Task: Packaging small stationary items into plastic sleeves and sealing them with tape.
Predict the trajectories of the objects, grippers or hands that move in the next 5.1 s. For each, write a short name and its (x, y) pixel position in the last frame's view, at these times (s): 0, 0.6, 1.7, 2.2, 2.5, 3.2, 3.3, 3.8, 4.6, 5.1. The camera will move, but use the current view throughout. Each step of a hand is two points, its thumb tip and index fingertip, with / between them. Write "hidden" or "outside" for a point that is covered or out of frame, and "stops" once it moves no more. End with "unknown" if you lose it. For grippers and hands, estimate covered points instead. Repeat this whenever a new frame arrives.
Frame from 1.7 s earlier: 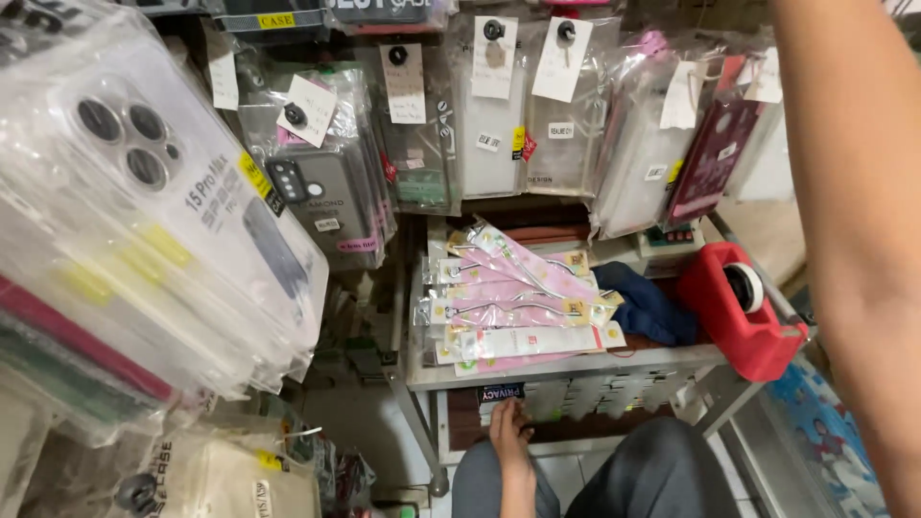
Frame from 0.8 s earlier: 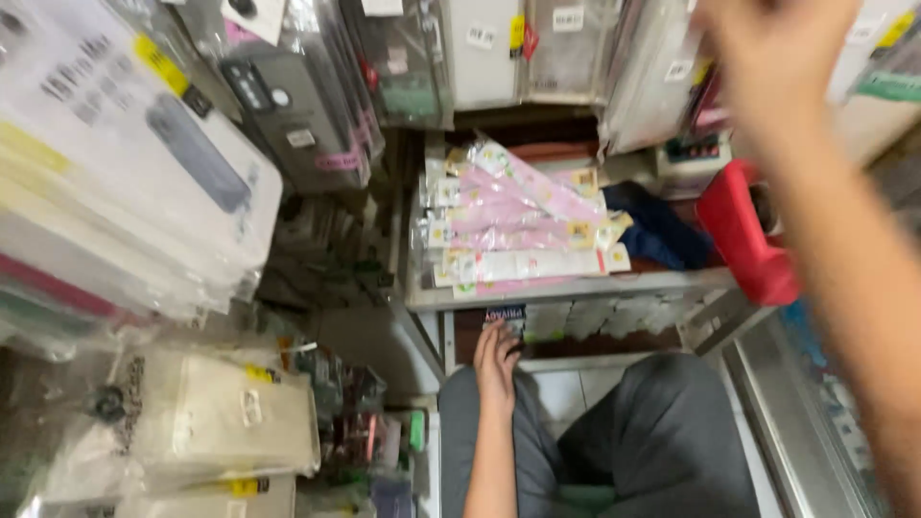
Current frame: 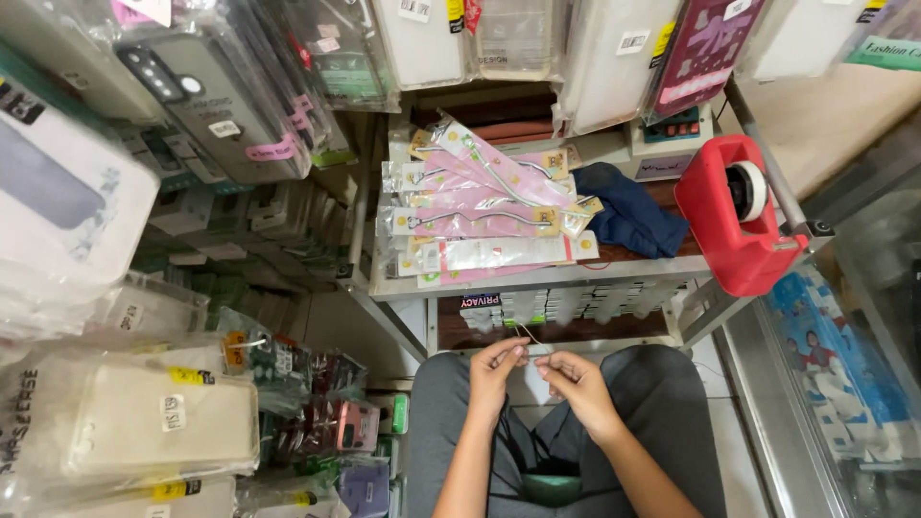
small metal wire ring: (528, 342) (535, 345) hidden hidden hidden hidden hidden hidden (501, 143) (707, 208)
bunch of long pink packets in clear sleeves: (507, 173) (507, 173) (507, 173) (507, 173) (507, 173) (507, 173) (507, 173) (533, 185) (582, 207) (633, 255)
left hand: (520, 348)/(525, 339) (524, 356)/(528, 344) (573, 325)/(569, 308) (584, 353)/(579, 328) (585, 356)/(579, 331) (586, 356)/(581, 330) (587, 355)/(582, 330) (588, 358)/(582, 333) (579, 357)/(574, 330) (557, 349)/(557, 330)
right hand: (546, 368)/(539, 365) (546, 366)/(543, 359) (446, 119)/(451, 95) (443, 118)/(444, 92) (448, 111)/(450, 92) (420, 134)/(416, 117) (421, 140)/(421, 128) (414, 138)/(415, 126) (498, 155)/(502, 155) (737, 216)/(732, 214)

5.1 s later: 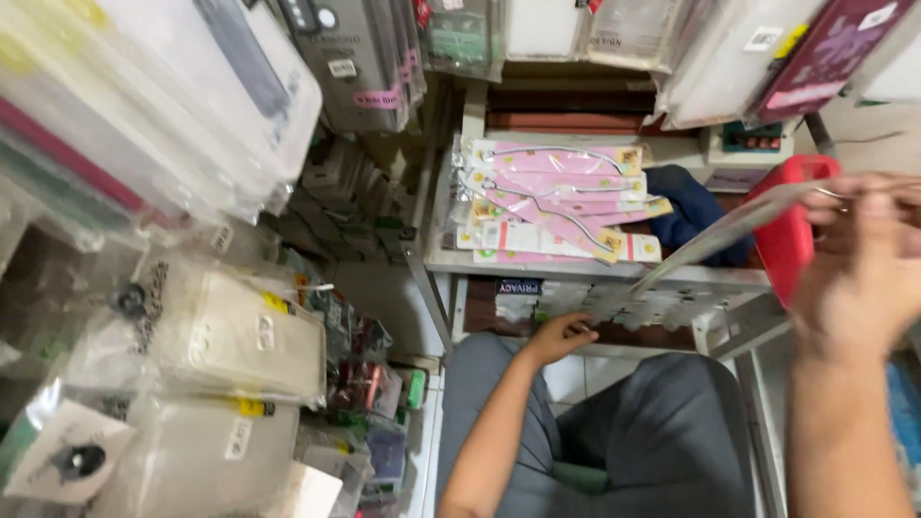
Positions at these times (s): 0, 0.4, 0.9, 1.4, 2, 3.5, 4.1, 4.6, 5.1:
small metal wire ring: (826, 197) hidden hidden hidden hidden (674, 356) (669, 353) hidden hidden
bunch of long pink packets in clear sleeves: (705, 248) (663, 331) (530, 227) (535, 266) (514, 227) (649, 383) (638, 373) (604, 276) (525, 230)
left hand: (597, 335)/(597, 317) (571, 309)/(584, 303) (543, 272)/(576, 271) (543, 284)/(556, 276) (528, 281)/(547, 274) (641, 379)/(601, 318) (627, 363)/(601, 311) (580, 312)/(608, 298) (546, 279)/(551, 274)
right hand: (860, 208)/(853, 207) (705, 203)/(702, 203) (499, 139)/(501, 138) (479, 151)/(481, 150) (501, 129)/(503, 129) (690, 352)/(697, 339) (692, 368)/(685, 358) (595, 192)/(594, 194) (497, 138)/(498, 142)

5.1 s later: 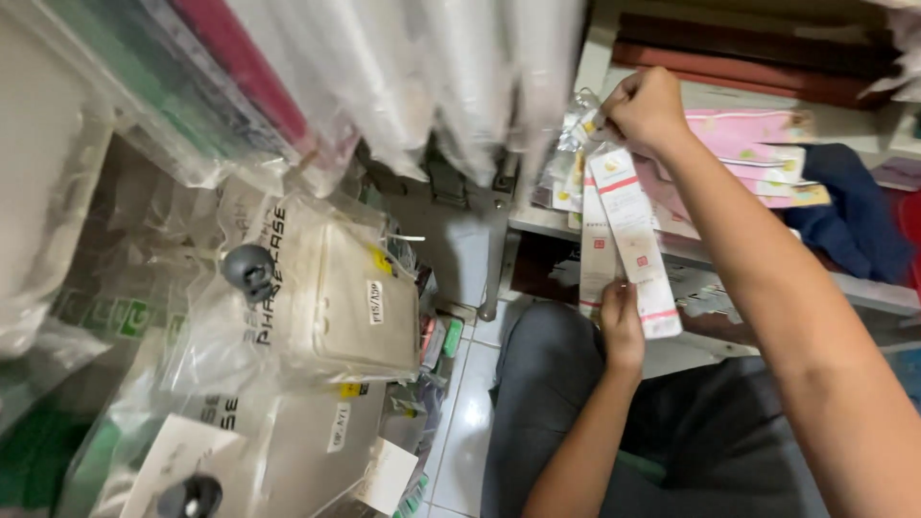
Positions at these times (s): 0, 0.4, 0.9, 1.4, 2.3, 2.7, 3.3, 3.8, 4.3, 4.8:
small metal wire ring: hidden hidden hidden hidden (852, 111) outside outside outside (920, 208) (684, 191)
bunch of long pink packets in clear sleeves: (630, 237) (604, 228) (606, 241) (617, 260) (722, 259) (905, 308) (870, 417) (890, 363) (896, 322) (728, 296)
left hand: (626, 287)/(629, 279) (632, 283)/(599, 268) (627, 278)/(585, 261) (636, 269)/(595, 253) (614, 292)/(606, 272) (607, 302)/(607, 286) (616, 309)/(630, 298) (648, 323)/(659, 315) (648, 324)/(657, 312) (630, 314)/(627, 299)
right hand: (611, 107)/(611, 113) (582, 109)/(593, 107) (605, 121)/(612, 118) (605, 112)/(610, 107) (830, 137)/(833, 136) outside outside outside outside (705, 193)/(706, 188)

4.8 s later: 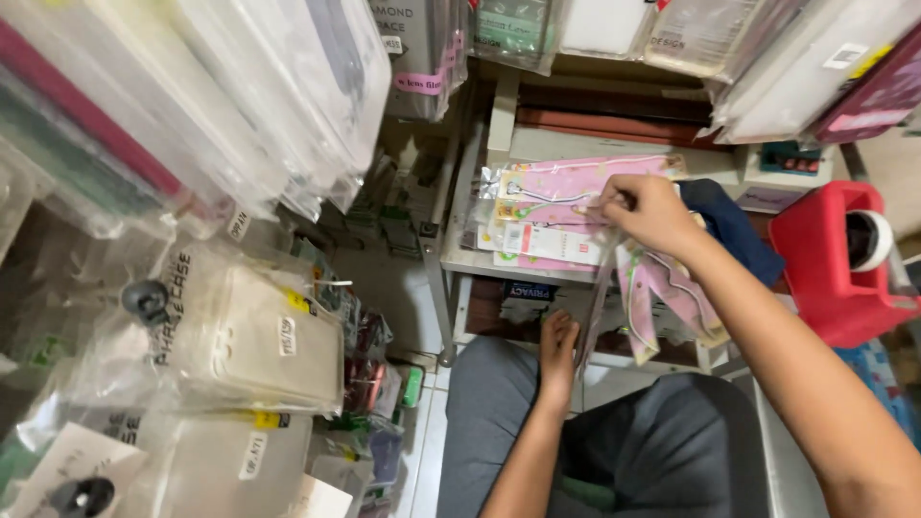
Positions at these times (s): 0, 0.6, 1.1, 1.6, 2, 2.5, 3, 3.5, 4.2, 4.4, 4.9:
small metal wire ring: (593, 210) hidden hidden hidden hidden hidden hidden hidden (589, 304) (620, 312) (683, 379)
bunch of long pink packets in clear sleeves: (645, 295) (588, 306) (586, 306) (586, 307) (580, 288) (695, 276) (602, 271) (529, 266) (552, 319) (596, 344) (647, 419)
long white-backed packet with barcode: (550, 243) (550, 243) (550, 243) (550, 243) (550, 243) (550, 243) (550, 243) (550, 243) (550, 243) (585, 251) (544, 342)
left hand: (576, 326)/(572, 314) (564, 322)/(560, 306) (547, 311)/(548, 302) (544, 309)/(548, 296) (521, 313)/(542, 299) (527, 314)/(534, 303) (527, 319)/(534, 305) (507, 278)/(498, 270) (493, 252)/(490, 251) (500, 256)/(497, 253) (535, 350)/(534, 348)
right hand: (609, 210)/(609, 206) (531, 214)/(532, 212) (502, 219)/(503, 219) (497, 219)/(501, 216) (562, 224)/(562, 218) (802, 220)/(801, 213) unknown

